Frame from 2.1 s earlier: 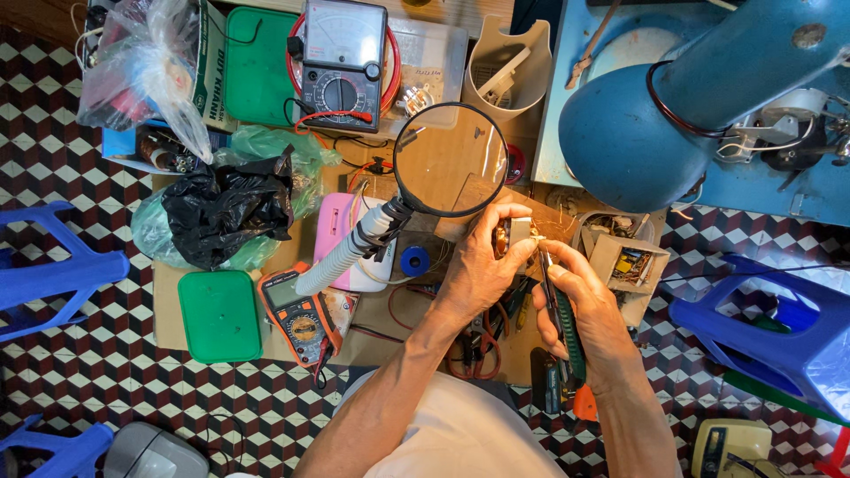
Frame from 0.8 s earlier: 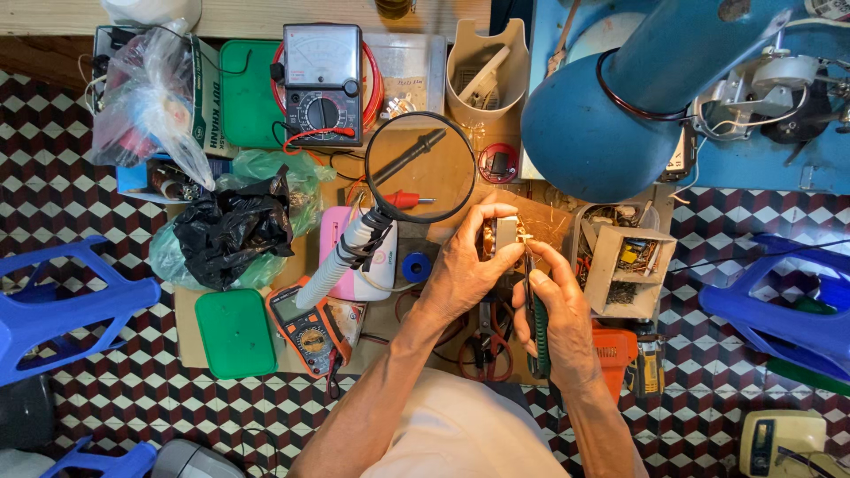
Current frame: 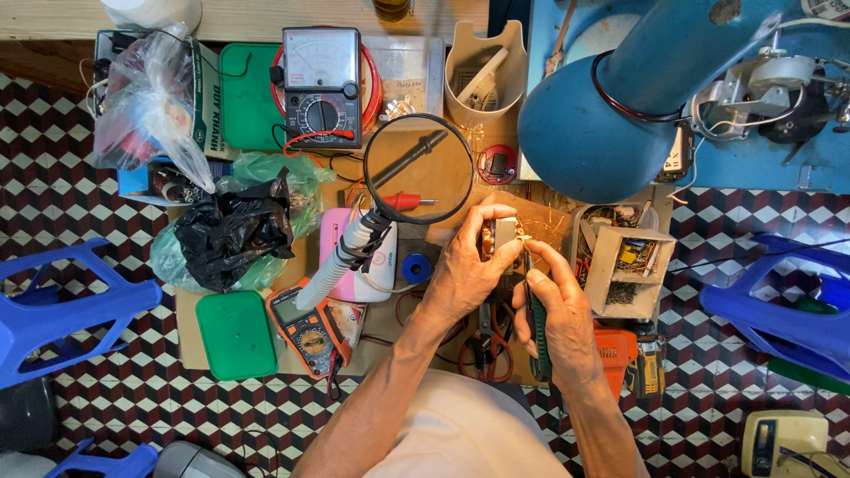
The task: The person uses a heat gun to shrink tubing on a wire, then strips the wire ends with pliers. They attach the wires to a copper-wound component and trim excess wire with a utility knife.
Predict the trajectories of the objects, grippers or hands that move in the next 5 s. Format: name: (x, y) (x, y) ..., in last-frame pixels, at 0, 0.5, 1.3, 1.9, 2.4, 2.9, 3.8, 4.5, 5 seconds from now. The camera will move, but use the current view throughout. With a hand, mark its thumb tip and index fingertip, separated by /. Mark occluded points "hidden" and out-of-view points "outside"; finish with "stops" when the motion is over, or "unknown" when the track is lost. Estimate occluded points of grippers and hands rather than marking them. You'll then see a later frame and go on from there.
green-handled cutting tool: (537, 319) (539, 319) (540, 320) (577, 297) (556, 273) (557, 271) (555, 271) (560, 261) (558, 251)
left hand: (519, 241)/(507, 214) (518, 241)/(509, 213) (517, 238)/(510, 212) (510, 254)/(505, 221) (509, 257)/(502, 241) (508, 256)/(501, 243) (505, 253)/(497, 240) (508, 251)/(499, 236) (510, 249)/(501, 226)
right hand: (536, 274)/(528, 243) (536, 273)/(528, 243) (536, 278)/(528, 244) (564, 282)/(558, 276) (525, 258)/(519, 253) (527, 255)/(519, 258) (523, 258)/(513, 262) (528, 250)/(520, 253) (526, 229)/(519, 230)

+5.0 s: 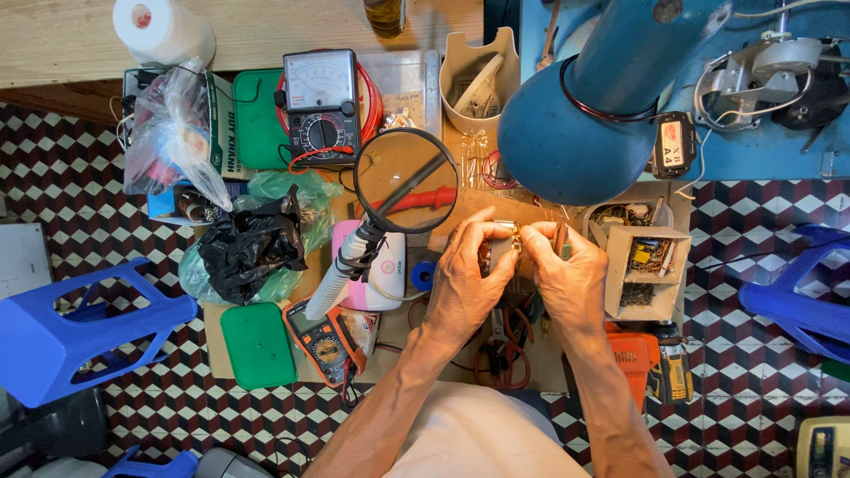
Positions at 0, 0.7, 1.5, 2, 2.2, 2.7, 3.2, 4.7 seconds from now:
copper-wound motor stator: (499, 244) (501, 248) (500, 239) (502, 245) (506, 244) (516, 257) (521, 251) (540, 233)
green-handled cutting tool: (563, 252) (582, 281) (601, 316) hidden hidden hidden hidden (543, 307)
left hand: (512, 253)/(502, 230) (501, 239)/(491, 208) (523, 232)/(499, 197) (495, 272)/(491, 201) (502, 280)/(506, 203) (528, 293)/(496, 220) (535, 292)/(497, 224) (510, 249)/(496, 223)
right hand: (528, 231)/(522, 233) (567, 240)/(558, 229) (576, 307)/(590, 302) (547, 289)/(550, 281) (541, 288)/(550, 278) (511, 288)/(562, 236) (508, 275)/(561, 218) (522, 268)/(572, 199)

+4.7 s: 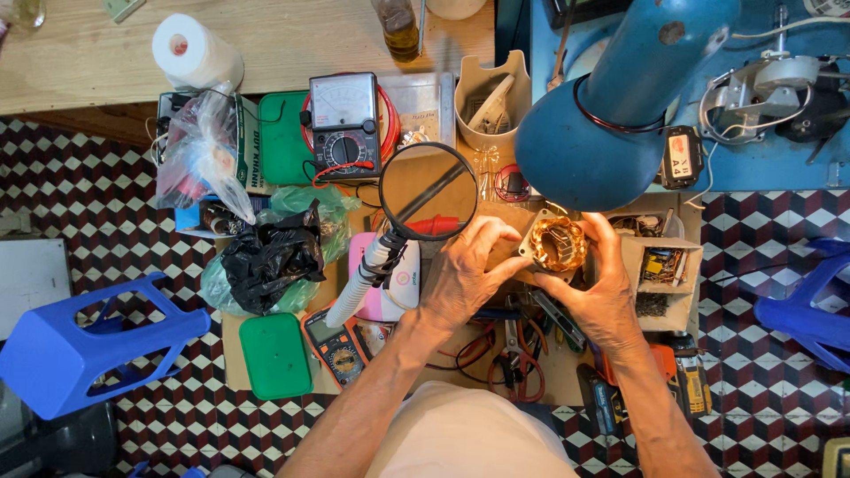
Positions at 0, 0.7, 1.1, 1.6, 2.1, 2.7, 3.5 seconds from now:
left hand: (527, 259)/(513, 235) (516, 256)/(516, 239) (517, 253)/(520, 250) (515, 255)/(517, 249) (520, 246)/(516, 243) (518, 243)/(515, 241) (512, 246)/(506, 249)
right hand: (537, 279)/(585, 212) (534, 279)/(584, 225) (533, 278)/(585, 227) (540, 275)/(579, 226) stops

